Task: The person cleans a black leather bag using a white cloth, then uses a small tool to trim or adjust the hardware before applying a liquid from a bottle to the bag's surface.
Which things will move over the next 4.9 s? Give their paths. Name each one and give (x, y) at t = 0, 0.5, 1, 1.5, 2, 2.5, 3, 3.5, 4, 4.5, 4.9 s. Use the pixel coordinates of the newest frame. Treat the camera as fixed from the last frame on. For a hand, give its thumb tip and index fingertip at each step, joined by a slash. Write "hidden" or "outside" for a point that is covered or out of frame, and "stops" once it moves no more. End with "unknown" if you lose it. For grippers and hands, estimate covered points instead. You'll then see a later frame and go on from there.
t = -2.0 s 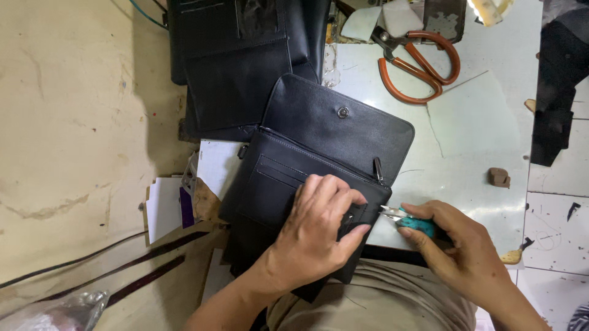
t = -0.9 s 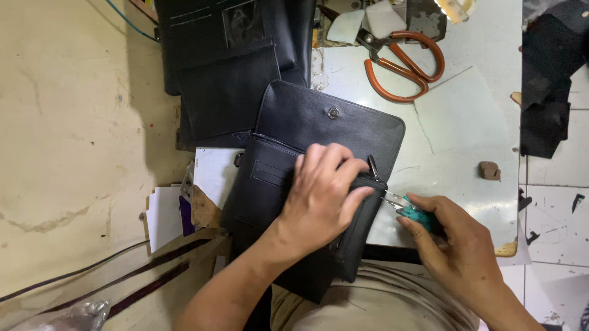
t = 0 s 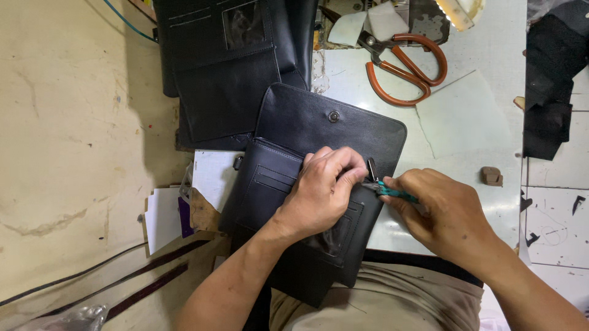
black leather bag: (304, 184) (302, 186) (303, 187) (303, 201) (303, 201) (306, 215) (298, 198) (303, 193) stops
teal thread snips: (391, 191) (387, 191) (385, 187) (394, 85) (413, 90) stops
small white cloth: (348, 28) (348, 28) (348, 28) (348, 28) (348, 28) (348, 28) (348, 28) (328, 132) (501, 96) outside outside
left hand: (362, 177)/(361, 183) (359, 174)/(357, 179) (350, 184)/(349, 194) (249, 315)/(241, 325) (204, 264)/(207, 266) (257, 236)/(230, 211) (247, 169)/(240, 160) (324, 154)/(318, 135) (377, 153)/(380, 136) (226, 201)/(221, 185) (342, 179)/(328, 139)
right hand: (386, 207)/(397, 200) (381, 207)/(393, 199) (385, 200)/(395, 196) (403, 114)/(396, 80) (396, 285)/(381, 273) (479, 171)/(484, 148) (377, 41)/(384, 21) (347, 134)/(333, 133) (502, 88)/(472, 65) outside outside

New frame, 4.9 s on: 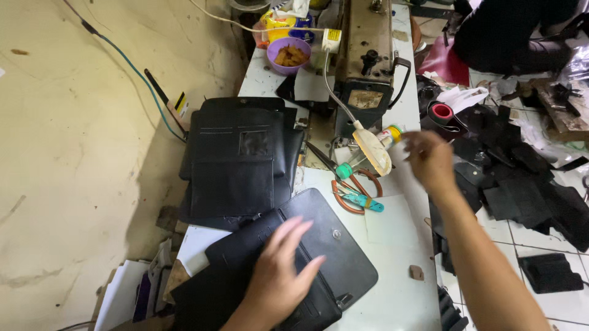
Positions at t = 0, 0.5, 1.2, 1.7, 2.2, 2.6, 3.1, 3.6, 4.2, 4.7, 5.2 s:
black leather bag: (276, 262) (276, 262) (276, 262) (276, 262) (276, 262) (276, 262) (276, 262) (276, 268) (265, 268) (262, 277) (255, 282)
plastic bottle with green cap and yellow label: (370, 151) (377, 148) (439, 160) (456, 124) (421, 126) (428, 106) (405, 141) stops
small white cloth: (405, 147) (421, 174) (463, 226) (477, 214) (446, 115) (470, 131) (440, 217) (329, 316) (307, 274) (277, 227) (238, 242)
left hand: (317, 258)/(309, 226) (360, 182)/(352, 168) (469, 223)/(479, 217) (509, 208)/(510, 208) (446, 136)/(438, 114) (456, 109)/(436, 91) (391, 191)/(385, 163) (293, 316)/(278, 272) (293, 315)/(263, 264) (289, 318)/(261, 268) (283, 327)/(259, 286)
right hand: (421, 143)/(407, 139) (414, 182)/(410, 172) (471, 237)/(477, 234) (482, 214)/(492, 217) (459, 120)/(456, 117) (483, 135)/(486, 136) (448, 221)/(452, 222) (331, 315)/(329, 316) (299, 270)/(298, 275) (269, 230)/(269, 233) (230, 246)/(224, 251)

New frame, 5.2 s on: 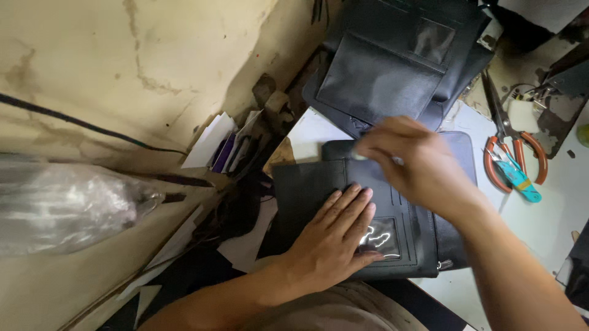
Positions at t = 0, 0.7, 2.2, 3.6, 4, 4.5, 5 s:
black leather bag: (377, 207) (370, 211) (404, 209) (417, 222) (388, 204) (379, 195) (363, 194)
small white cloth: (359, 154) hidden hidden (485, 228) (446, 243) (450, 250) (405, 280)
left hand: (385, 262)/(374, 211) (382, 266)/(369, 213) (344, 271)/(371, 243) (344, 233)/(353, 204) (326, 212)/(334, 186) (320, 205)/(326, 178) (301, 211)/(310, 180)
right hand: (375, 157)/(364, 159) (365, 160)/(354, 167) (362, 279)/(365, 276) (502, 243)/(508, 243) (468, 258)/(468, 255) (464, 268)/(467, 266) (431, 301)/(421, 296)

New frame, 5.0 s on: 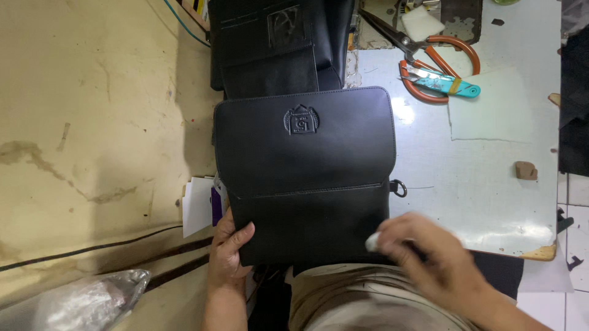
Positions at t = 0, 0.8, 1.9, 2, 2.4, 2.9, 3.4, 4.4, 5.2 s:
black leather bag: (308, 184) (311, 181) (264, 205) (272, 183) (300, 179) (271, 151) (290, 161) (298, 148) (292, 154)
teal thread snips: (447, 84) (447, 84) (447, 84) (447, 84) (447, 84) (447, 84) (447, 84) (447, 84) (495, 106)
small white cloth: (373, 243) (327, 188) (406, 91) stops
left hand: (252, 230)/(256, 199) (260, 233)/(263, 201) (191, 260)/(188, 211) (212, 239)/(202, 198) (269, 211)/(264, 184) (160, 225)/(181, 209) (302, 240)/(262, 226) (332, 238)/(334, 237) (319, 238)/(317, 238)
right hand: (389, 254)/(380, 253) (328, 196)/(332, 191) (427, 109)/(420, 86) (412, 166)/(385, 149) (399, 216)/(392, 200) (355, 206)/(329, 194) (448, 145)/(445, 122) (519, 99)/(514, 83) (511, 119)/(506, 113)

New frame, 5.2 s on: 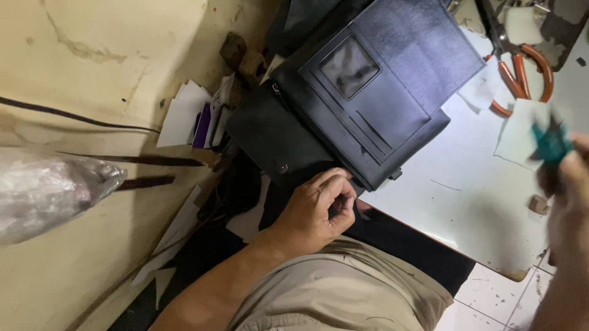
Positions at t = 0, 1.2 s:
teal thread snips: (551, 143) (381, 201)
right hand: (566, 160)/(553, 153) (386, 217)/(391, 202)

